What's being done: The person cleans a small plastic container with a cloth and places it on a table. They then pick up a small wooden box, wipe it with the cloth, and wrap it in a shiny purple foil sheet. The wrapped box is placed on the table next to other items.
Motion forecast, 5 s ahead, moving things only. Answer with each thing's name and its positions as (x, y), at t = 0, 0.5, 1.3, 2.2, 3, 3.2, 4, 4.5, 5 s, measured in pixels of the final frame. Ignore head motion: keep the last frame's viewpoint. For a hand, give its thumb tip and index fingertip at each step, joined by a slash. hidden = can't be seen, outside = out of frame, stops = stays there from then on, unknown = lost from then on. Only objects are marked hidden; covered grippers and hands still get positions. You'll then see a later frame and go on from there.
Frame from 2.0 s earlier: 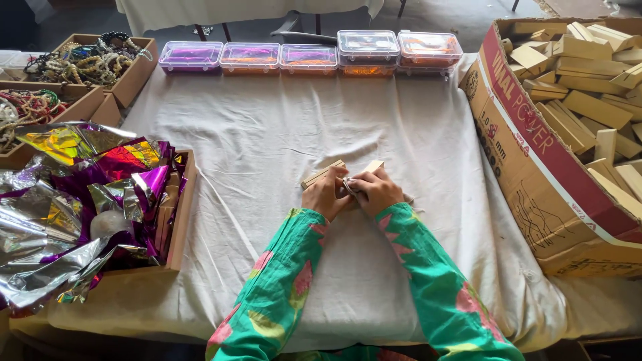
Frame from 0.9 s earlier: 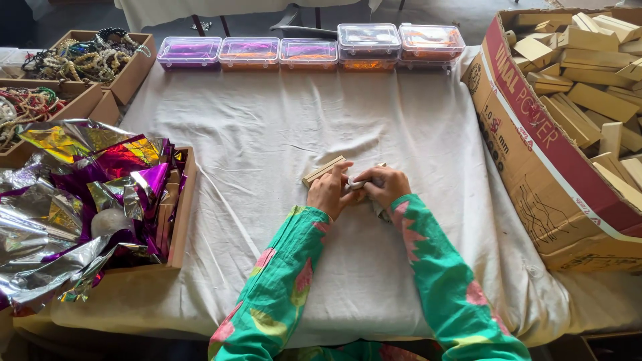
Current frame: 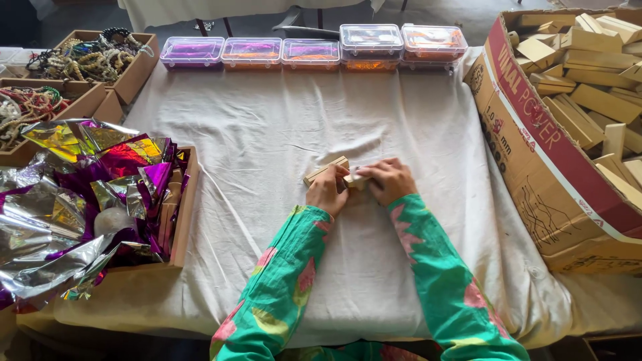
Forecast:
small golden wooden box: (357, 179) (358, 179) (358, 175) (365, 178) (387, 179) (384, 178) (390, 177) (400, 172) (357, 152)
grey wiping cloth: (365, 174) (372, 171) (372, 180) (380, 179) (391, 181) (388, 184) (399, 187) (398, 160) (366, 190)
left hand: (348, 189)/(343, 175) (353, 189)/(341, 171) (358, 184)/(343, 160) (361, 187)/(351, 174) (381, 199)/(376, 175) (379, 194)/(370, 171) (380, 196)/(377, 169) (382, 198)/(385, 193) (364, 186)/(347, 152)
right hand: (369, 184)/(358, 175) (377, 180)/(368, 170) (371, 181)/(365, 165) (377, 176)/(370, 168) (409, 149)/(385, 149) (404, 152)/(378, 153) (410, 146)/(405, 144) (409, 148)/(405, 141) (369, 165)/(362, 157)

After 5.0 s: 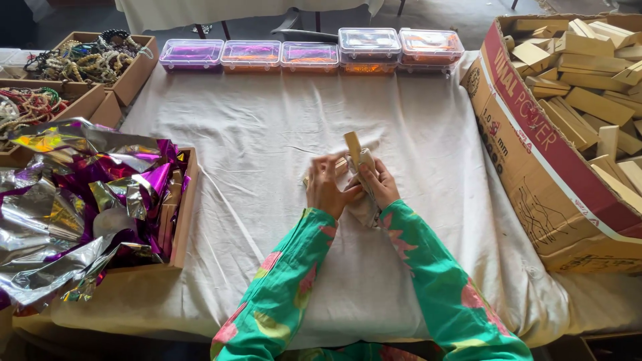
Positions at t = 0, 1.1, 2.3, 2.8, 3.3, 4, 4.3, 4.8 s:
small golden wooden box: (354, 152) (365, 181) (355, 182) (354, 183) (361, 183) (369, 168) (383, 176) (368, 166)
grey wiping cloth: (363, 191) (382, 167) (359, 174) (360, 176) (375, 174) (402, 164) (390, 169) (371, 190)
left hand: (361, 186)/(345, 152) (356, 191)/(352, 179) (350, 191)/(343, 181) (350, 191)/(345, 181) (356, 192)/(351, 183) (353, 173)/(350, 178) (371, 187)/(364, 188) (375, 193)/(346, 162)
right hand: (366, 165)/(359, 158) (376, 169)/(389, 160) (367, 186)/(358, 177) (367, 190)/(356, 179) (379, 179)/(373, 168) (415, 151)/(413, 141) (403, 156)/(385, 157) (385, 160)/(372, 153)

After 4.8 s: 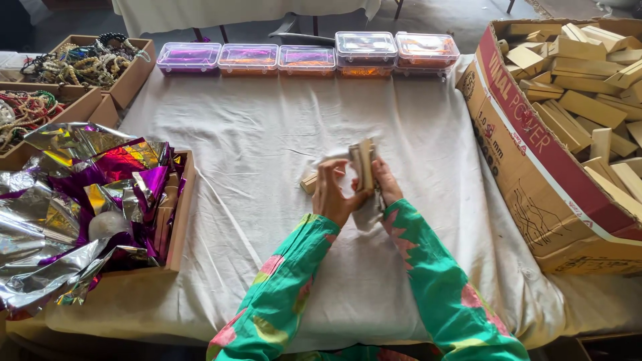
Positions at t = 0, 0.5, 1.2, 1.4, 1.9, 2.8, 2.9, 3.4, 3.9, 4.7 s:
small golden wooden box: (365, 166) (370, 176) (389, 191) (374, 173) (360, 174) (362, 163) (375, 151) (368, 171) stops
small golden wooden box: (317, 178) (317, 178) (317, 178) (317, 178) (317, 178) (317, 178) (324, 176) (332, 161) (371, 183) (356, 161)
grey wiping cloth: (368, 191) (383, 186) (390, 162) (370, 182) (379, 187) (384, 181) (390, 155) (382, 163) (380, 173) (365, 193)
left hand: (371, 192)/(343, 163) (366, 190)/(359, 163) (382, 216)/(377, 173) (375, 197)/(351, 150) (356, 184)/(344, 153) (346, 180)/(318, 147) (327, 176)/(308, 151) (330, 167)/(324, 158) (362, 183)/(363, 177) (360, 192)/(332, 162)
right hand: (382, 160)/(369, 153) (389, 161)/(387, 159) (405, 153)/(394, 155) (388, 159)/(375, 157) (381, 170)/(377, 166) (374, 166)/(372, 157) (389, 163)/(388, 148) (387, 160)/(383, 154) (388, 158)/(383, 155) (365, 174)/(368, 152)

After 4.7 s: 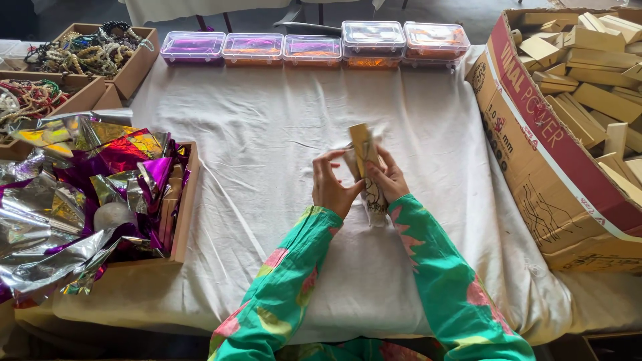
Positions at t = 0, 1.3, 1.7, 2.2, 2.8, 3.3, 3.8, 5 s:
small golden wooden box: (363, 149) (367, 160) (355, 164) (396, 187) (347, 161) (398, 186) (361, 159) (355, 160)
grey wiping cloth: (371, 185) (372, 186) (380, 180) (399, 156) (370, 186) (403, 154) (371, 190) (370, 188)
left hand: (366, 183)/(338, 153) (374, 190)/(345, 142) (369, 185)/(340, 142) (386, 207)/(382, 172) (367, 186)/(330, 133) (381, 198)/(385, 175) (368, 188)/(351, 144) (368, 189)/(333, 138)
right hand: (372, 165)/(375, 143) (389, 157)/(374, 153) (374, 171)/(369, 158) (412, 150)/(404, 150) (369, 166)/(361, 157) (414, 149)/(410, 150) (376, 163)/(366, 155) (373, 166)/(370, 151)

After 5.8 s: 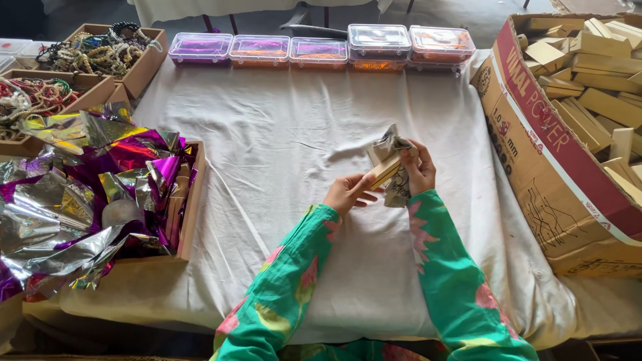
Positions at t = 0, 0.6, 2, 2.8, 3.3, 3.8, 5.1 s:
small golden wooden box: (380, 161) (380, 161) (380, 161) (380, 161) (380, 161) (386, 150) (366, 178)
small golden wooden box: (385, 170) (394, 167) (400, 182) (361, 167) (340, 162) (346, 169) (363, 184)
grey wiping cloth: (392, 162) (386, 160) (401, 153) (378, 168) (453, 156) (494, 173) (494, 173)
left hand: (372, 177)/(378, 183) (391, 199)/(345, 141) (395, 207)/(393, 174) (372, 181)/(358, 153) (342, 153)/(340, 146) (349, 159)/(346, 155) (348, 193)/(348, 172)
right hand: (404, 151)/(405, 142) (410, 151)/(390, 149) (416, 149)/(411, 137) (381, 160)/(376, 157) (414, 157)/(423, 143) (391, 160)/(400, 141) (373, 196)/(369, 172)

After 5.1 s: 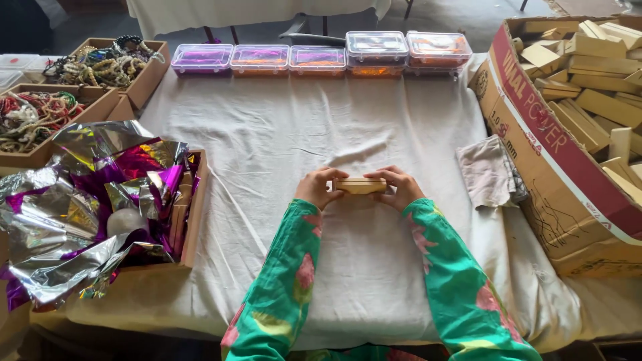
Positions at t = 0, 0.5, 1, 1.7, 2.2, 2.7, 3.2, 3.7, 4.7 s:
left hand: (345, 195)/(345, 175) (353, 191)/(354, 172) (350, 192)/(344, 166) (344, 190)/(343, 171) (344, 189)/(332, 163) (345, 192)/(338, 164) (345, 191)/(339, 164) (345, 191)/(338, 164) (344, 190)/(343, 164)
right hand: (371, 198)/(366, 175) (377, 192)/(375, 170) (383, 192)/(381, 169) stops

